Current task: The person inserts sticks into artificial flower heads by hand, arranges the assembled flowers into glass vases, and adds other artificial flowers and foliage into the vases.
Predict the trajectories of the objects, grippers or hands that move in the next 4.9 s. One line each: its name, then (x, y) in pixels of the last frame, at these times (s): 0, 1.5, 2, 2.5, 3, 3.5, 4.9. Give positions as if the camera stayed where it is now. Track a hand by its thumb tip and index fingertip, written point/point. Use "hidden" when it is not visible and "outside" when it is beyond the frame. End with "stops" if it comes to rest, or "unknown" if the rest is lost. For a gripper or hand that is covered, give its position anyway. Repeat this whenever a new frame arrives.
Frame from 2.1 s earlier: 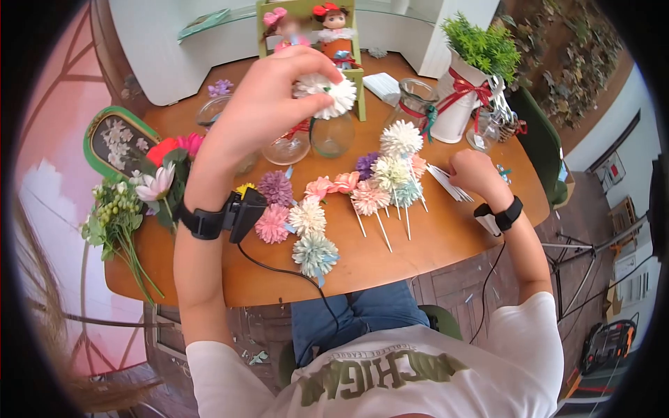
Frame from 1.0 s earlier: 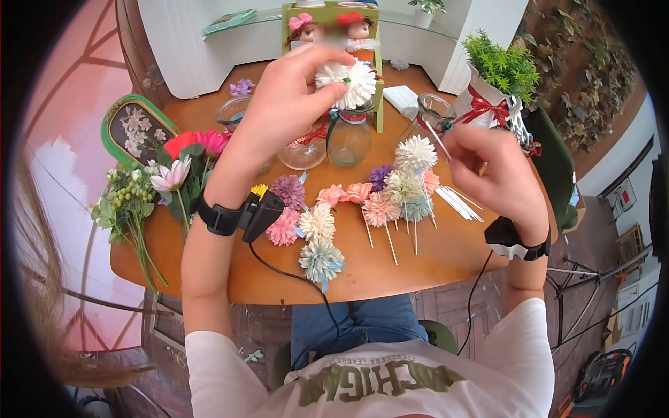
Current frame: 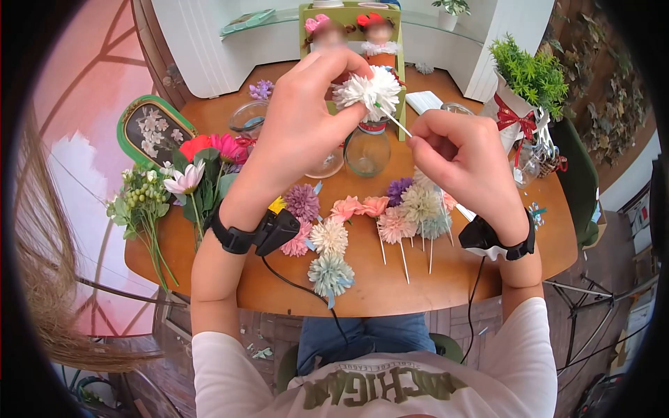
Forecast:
white flower head: (371, 93) (399, 149) (373, 209) (355, 232) (362, 231) stops
coral pink flower head: (347, 208) (347, 208) (343, 187) (338, 164) (346, 145) (354, 140) (370, 95)
thin white stick: (405, 130) (429, 199) (396, 253) (382, 262) stops
left hand: (355, 103)/(360, 75) (400, 158)/(410, 119) (345, 215)/(351, 205) (339, 162)/(339, 156) (333, 138)/(368, 133) (353, 122)/(379, 117) (373, 114)/(378, 100)
right hand: (420, 145)/(423, 146) (414, 144)/(407, 102) (401, 206)/(396, 193) (383, 237)/(377, 225) (492, 198)/(490, 187) (493, 212)/(495, 211) (429, 140)/(433, 138)

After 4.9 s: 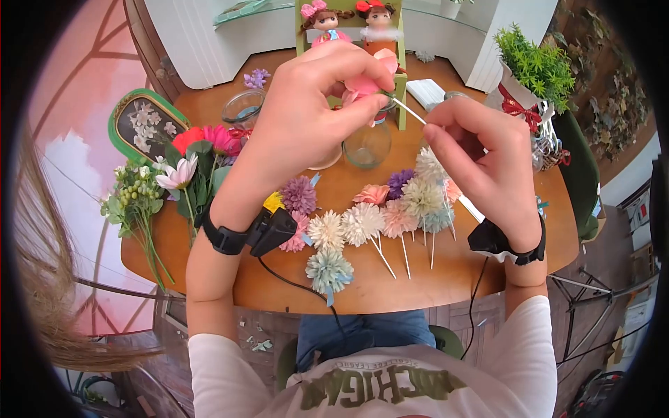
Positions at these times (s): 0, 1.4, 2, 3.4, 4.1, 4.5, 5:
coral pink flower head: (371, 82) (382, 134) (383, 197) stops
cream flower head: (328, 231) (328, 231) (328, 231) (331, 106) (340, 91) (364, 99) (373, 97)
thin white stick: (412, 113) (416, 172) (398, 237) stops
thin white stick: hidden hidden hidden hidden hidden (482, 191) (477, 104)
left hand: (375, 102)/(380, 87) (382, 154)/(394, 143) (372, 207)/(379, 191) (300, 83)/(319, 87) (336, 95)/(340, 84) (354, 116)/(364, 81) (354, 103)/(378, 68)
right hand: (435, 132)/(440, 130) (444, 117)/(458, 125) (467, 110)/(476, 121) (485, 216)/(496, 210) (483, 212)/(489, 213) (490, 209)/(495, 207) (511, 135)/(517, 132)

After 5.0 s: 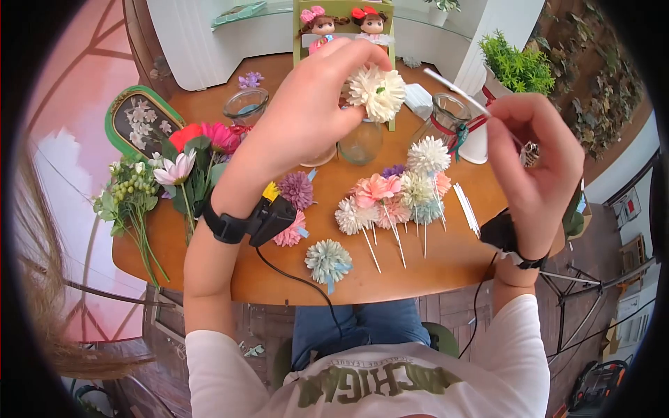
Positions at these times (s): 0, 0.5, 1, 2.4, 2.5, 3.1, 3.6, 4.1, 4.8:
cream flower head: (375, 92) (374, 84) (375, 84) (405, 129) (405, 129) (437, 114) (361, 213) (354, 218) (352, 226)
mauve flower head with blue ribbon: (295, 190) (295, 190) (295, 190) (295, 190) (295, 190) (307, 197) (326, 139) (337, 106) (399, 102)
thin white stick: (465, 96) (434, 106) (430, 109) hidden hidden hidden (396, 252) (393, 244) hidden
left hand: (358, 98)/(381, 67) (345, 90)/(377, 61) (344, 93)/(378, 62) (371, 119)/(408, 94) (374, 117)/(402, 92) (309, 195)/(310, 167) (315, 124)/(328, 115) (323, 91)/(331, 80) (365, 98)/(378, 89)
right hand: (494, 120)/(499, 117) (451, 115)/(454, 109) (447, 118)/(449, 113) (420, 135)/(414, 84) (420, 134)/(413, 92) (455, 123)/(464, 108) (393, 212)/(397, 200) (375, 216)/(373, 211) (397, 128)/(413, 75)

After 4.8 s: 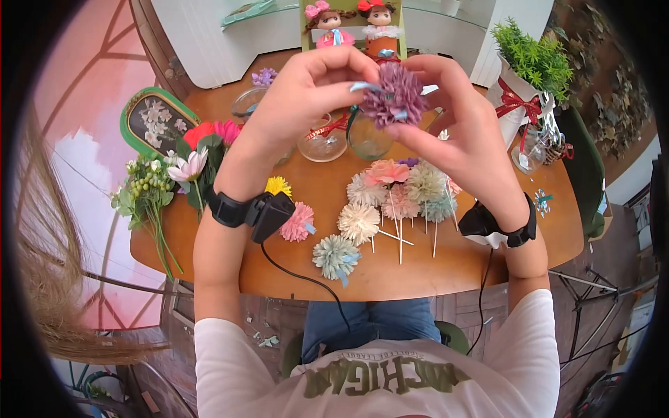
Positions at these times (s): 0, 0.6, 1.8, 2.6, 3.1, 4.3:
mauve flower head with blue ribbon: (393, 96) (403, 87) (351, 75) (344, 81) (364, 76) (373, 73)
thin white stick: hidden hidden hidden (489, 175) (422, 74) (408, 101)
left hand: (361, 94)/(374, 83) (403, 112)/(402, 60) (354, 68)/(366, 55) (361, 81)/(376, 61) (365, 88)/(370, 69) (365, 86)/(368, 65)
right hand: (395, 123)/(410, 67) (411, 120)/(422, 72) (489, 212)/(495, 212) (502, 191)/(504, 189) (486, 105)/(489, 97) (439, 114)/(446, 119)

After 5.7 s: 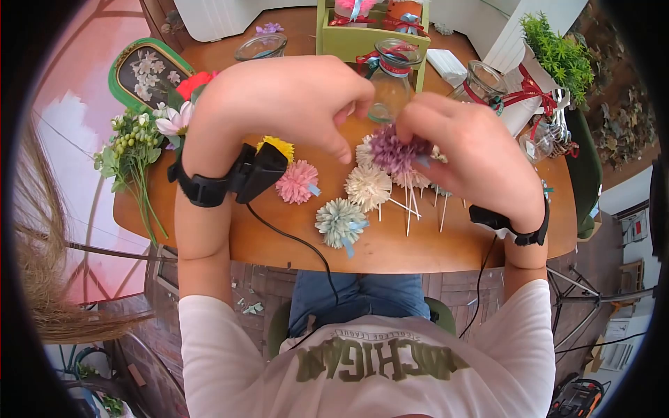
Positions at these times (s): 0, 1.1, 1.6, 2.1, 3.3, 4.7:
mauve flower head with blue ribbon: (398, 148) (374, 142) stops
pale teal flower head with blue ribbon: (341, 223) (341, 223) (351, 206) (441, 50) (420, 59) (412, 42)
thin white stick: (412, 196) hidden hidden (389, 184) stops
left hand: (332, 149)/(348, 112) (343, 118)/(344, 83) (380, 91)/(373, 67) (445, 67)/(437, 40) (431, 32)/(436, 19) (414, 52)/(422, 28)
right hand: (424, 148)/(414, 128) (363, 191)/(340, 175) (378, 204)/(359, 198) (447, 71)/(452, 32) (442, 73)/(453, 46) (496, 193)/(504, 192)

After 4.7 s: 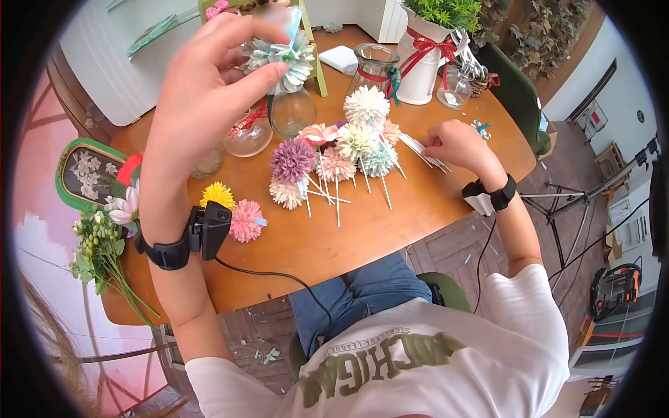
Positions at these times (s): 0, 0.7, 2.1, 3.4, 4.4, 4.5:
pale teal flower head with blue ribbon: (280, 60) (278, 64) (279, 40) (252, 121) (237, 183) (237, 183)
thin white stick: hidden (416, 131) (324, 52) (289, 157) (251, 217) hidden
left hand: (278, 70)/(280, 45) (271, 73)/(276, 48) (276, 59)/(274, 30) (241, 133)/(259, 106) (238, 117)/(231, 101) (242, 118)/(235, 100)
right hand: (430, 152)/(437, 148) (431, 141)/(434, 139) (349, 70)/(357, 65) (337, 71)/(354, 68) (279, 219)/(272, 208) (257, 230)/(249, 223)

